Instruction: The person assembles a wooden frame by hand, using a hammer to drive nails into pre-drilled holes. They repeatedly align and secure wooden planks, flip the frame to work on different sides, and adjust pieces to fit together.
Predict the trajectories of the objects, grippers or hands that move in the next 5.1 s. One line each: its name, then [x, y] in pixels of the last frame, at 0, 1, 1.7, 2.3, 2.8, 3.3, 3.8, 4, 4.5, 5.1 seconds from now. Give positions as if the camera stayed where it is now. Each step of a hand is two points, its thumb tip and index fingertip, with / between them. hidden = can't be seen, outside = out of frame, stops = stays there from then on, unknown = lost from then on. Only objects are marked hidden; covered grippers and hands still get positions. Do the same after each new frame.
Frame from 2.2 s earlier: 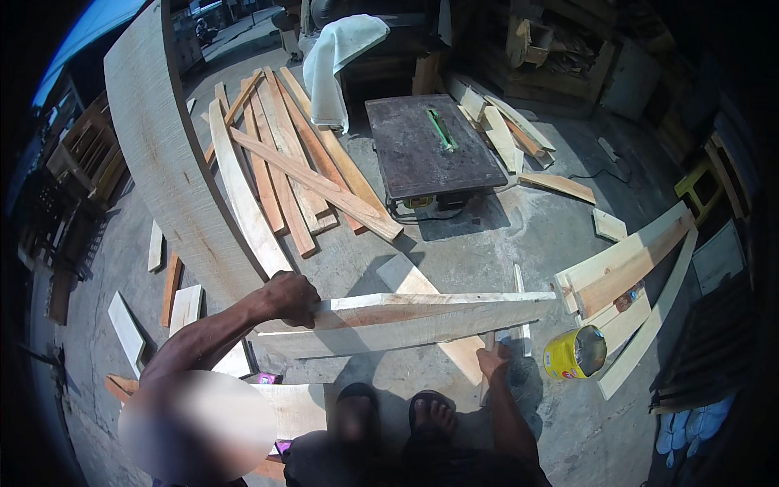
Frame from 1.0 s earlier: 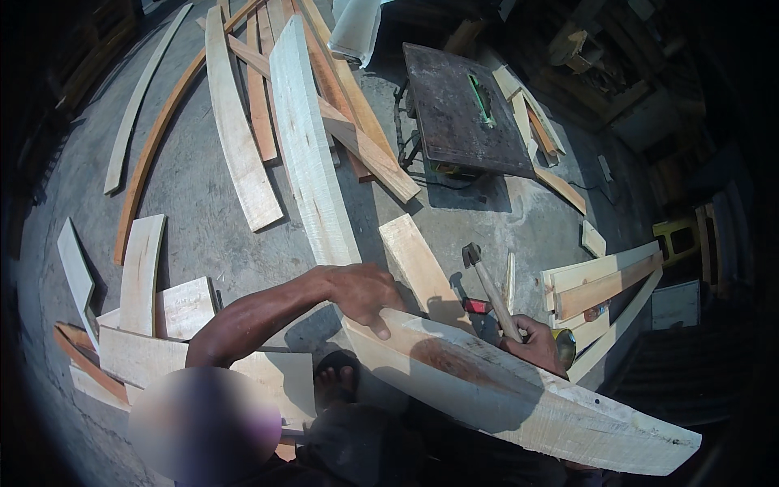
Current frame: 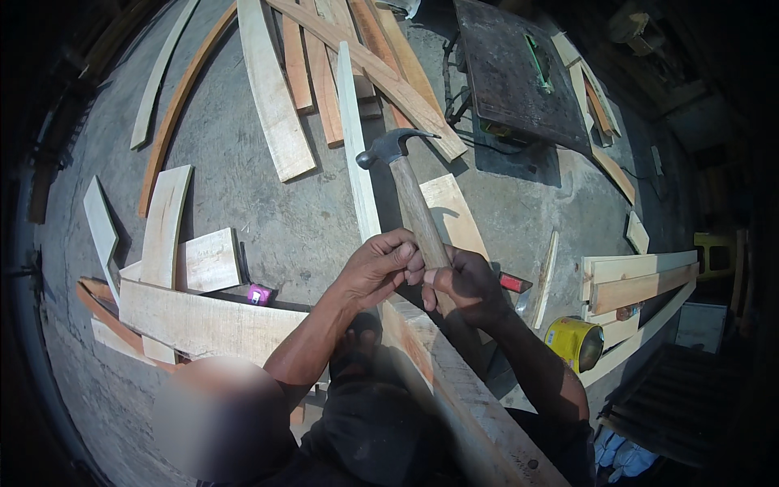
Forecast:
L-shaped wooden plank frame: [399, 326] [391, 311] [382, 316] [384, 312] [379, 318] [363, 310] [377, 287] [394, 272] [404, 278] [393, 277]
claw hammer with wooden handle: [417, 213] [438, 232] [429, 262] [429, 250] [419, 267] [394, 268] [427, 242] [443, 235] [456, 227] [431, 238]
metal nail: [411, 262] [390, 277] [386, 279] [386, 273] [388, 279] [383, 280] [383, 280] [383, 280] [383, 280] [383, 267]
left hand: [405, 246]/[422, 245] [392, 273]/[387, 259] [381, 279]/[373, 256] [382, 280]/[380, 268] [373, 278]/[374, 268] [362, 218]/[331, 171] [372, 209]/[344, 160] [383, 198]/[358, 155] [395, 265]/[395, 235] [380, 263]/[386, 246]
right hand: [427, 277]/[411, 271] [453, 294]/[440, 276] [446, 307]/[448, 269] [451, 292]/[453, 255] [444, 303]/[442, 268] [433, 294]/[436, 261] [454, 276]/[452, 243] [465, 270]/[465, 239] [472, 260]/[474, 235] [450, 273]/[453, 245]

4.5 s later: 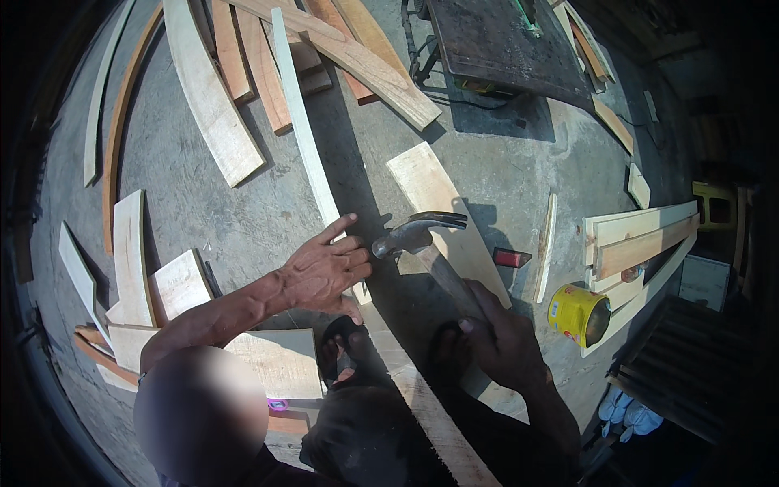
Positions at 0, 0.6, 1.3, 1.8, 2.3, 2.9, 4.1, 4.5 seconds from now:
L-shaped wooden plank frame: [377, 329] [360, 335] [365, 332] [363, 337] [362, 351] [364, 364] [348, 378] [341, 389]
claw hammer with wooden handle: [441, 270] [405, 291] [406, 305] [409, 289] [393, 315] [404, 303] [406, 284] [344, 369]
metal nail: [364, 287] [356, 292] [351, 296] [350, 292] [347, 296] [344, 301] [331, 331] [331, 331]
left hand: [362, 319]/[358, 271] [340, 324]/[347, 293] [346, 328]/[347, 264] [355, 318]/[348, 275] [359, 315]/[351, 254] [360, 324]/[347, 256] [327, 362]/[320, 295] [318, 369]/[300, 277]
right hand: [466, 324]/[468, 280] [435, 343]/[438, 298] [438, 349]/[438, 306] [445, 346]/[447, 303] [438, 367]/[432, 323] [439, 371]/[435, 337] [415, 360]/[421, 306] [396, 404]/[402, 360]

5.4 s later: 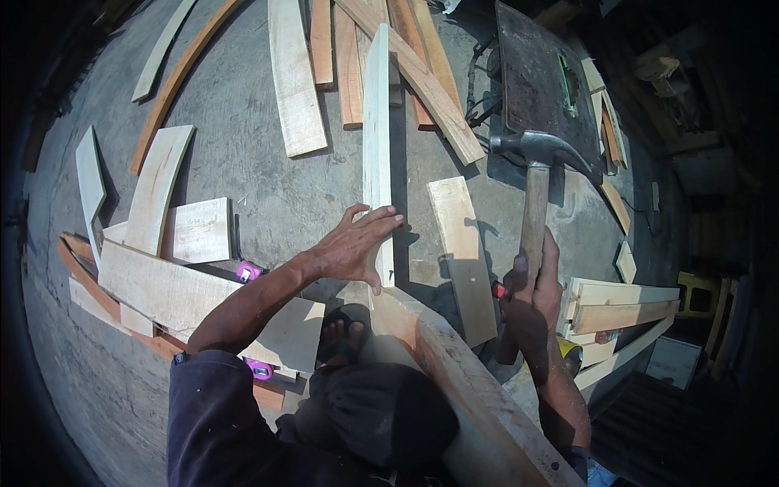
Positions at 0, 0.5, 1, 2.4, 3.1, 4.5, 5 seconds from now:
L-shaped wooden plank frame: [396, 319] [393, 338] [392, 333] [393, 333] [390, 337] [393, 333] [421, 322]
claw hammer with wooden handle: [534, 213] [455, 285] [428, 301] [498, 275] [429, 320] [611, 375] [571, 441]
left hand: [375, 306]/[397, 228] [376, 316]/[396, 243] [372, 316]/[394, 242] [371, 313]/[393, 244] [369, 318]/[389, 252] [354, 285]/[337, 247] [381, 274]/[377, 280]
right hand: [457, 324]/[460, 293] [480, 305]/[484, 276] [473, 309]/[473, 281] [475, 335]/[487, 299] [433, 351]/[438, 337] [571, 420]/[564, 402] [628, 395]/[625, 387]

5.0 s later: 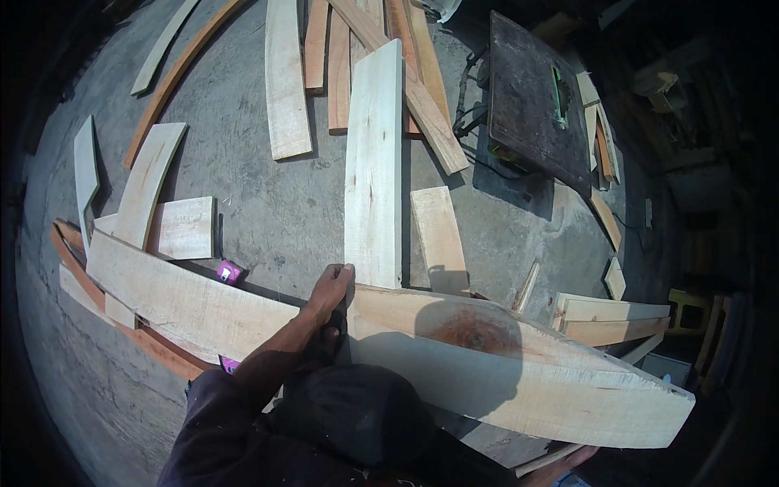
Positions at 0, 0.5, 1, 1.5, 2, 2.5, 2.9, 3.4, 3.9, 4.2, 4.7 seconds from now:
L-shaped wooden plank frame: [389, 319] [385, 309] [337, 289] [260, 269] hidden hidden hidden hidden hidden hidden [715, 405]
claw hammer with wooden handle: [545, 460] [575, 394] [509, 381] [502, 371] [498, 339] [506, 354] [508, 349] [593, 369] hidden [732, 357] hidden
left hand: [350, 265]/[347, 271] [343, 282]/[345, 269] [287, 266]/[282, 271] unknown
right hand: [612, 417]/[609, 407] [614, 372]/[601, 359] [545, 380]/[533, 369] [545, 378]/[530, 360] [522, 356]/[516, 348] [511, 408]/[518, 401] [518, 397]/[527, 388] [609, 447]/[605, 434] unknown

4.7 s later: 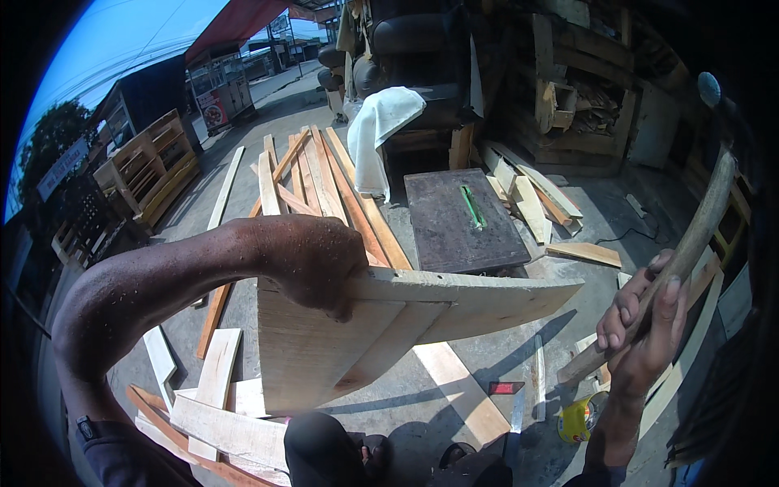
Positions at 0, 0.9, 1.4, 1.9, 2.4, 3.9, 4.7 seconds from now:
L-shaped wooden plank frame: [389, 321] [386, 334] [469, 334] [515, 326] [479, 317] [488, 318] [473, 313]
claw hammer with wooden handle: [694, 237] [550, 274] [535, 291] [541, 433] [530, 446] [528, 437] [533, 320]
left hand: [340, 317]/[337, 289] [324, 316]/[325, 279] [431, 325]/[435, 287] [501, 317]/[502, 293] [451, 304]/[452, 281] [512, 296]/[507, 288] [505, 296]/[498, 286]
right hand: [632, 279]/[615, 276] [533, 330]/[543, 298] [543, 325]/[558, 309] [563, 432]/[568, 431] [597, 405]/[601, 398] [524, 458]/[541, 445] [569, 350]/[584, 316]

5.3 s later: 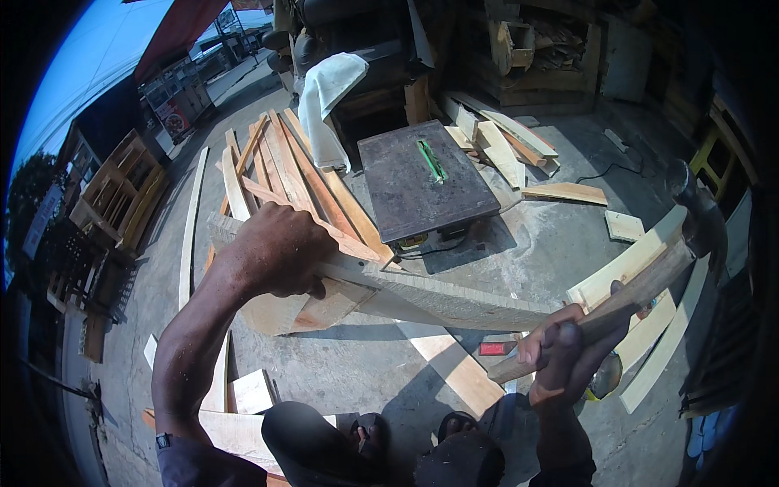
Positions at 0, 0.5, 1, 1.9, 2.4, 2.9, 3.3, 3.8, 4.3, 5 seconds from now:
L-shaped wooden plank frame: [347, 296] [341, 290] [337, 272] [370, 270] [364, 270] [357, 275] [359, 276] [362, 274] [364, 274] [346, 277]
claw hammer with wooden handle: [639, 292] [502, 311] [414, 309] [478, 294] [481, 274] [469, 251] [507, 234] [459, 252] [568, 245] [629, 237]
metal nail: [389, 262] [389, 262] [389, 262] [389, 262] [389, 262] [409, 223] [408, 221] [399, 227] [403, 226] hidden
left hand: [311, 297]/[318, 256] [311, 274]/[327, 242] [330, 266]/[340, 234] [389, 255]/[415, 221] [385, 255]/[401, 226] [384, 262]/[397, 234] [380, 265]/[384, 235] [378, 264]/[378, 237] [380, 262]/[382, 235] [347, 265]/[345, 233]
right hand: [548, 346]/[568, 287] [476, 360]/[501, 321] [451, 334]/[441, 302] [479, 331]/[490, 301] [491, 316]/[509, 276] [490, 294]/[500, 258] [504, 289]/[513, 256] [512, 277]/[520, 248] [513, 280]/[520, 254] [561, 281]/[557, 256]

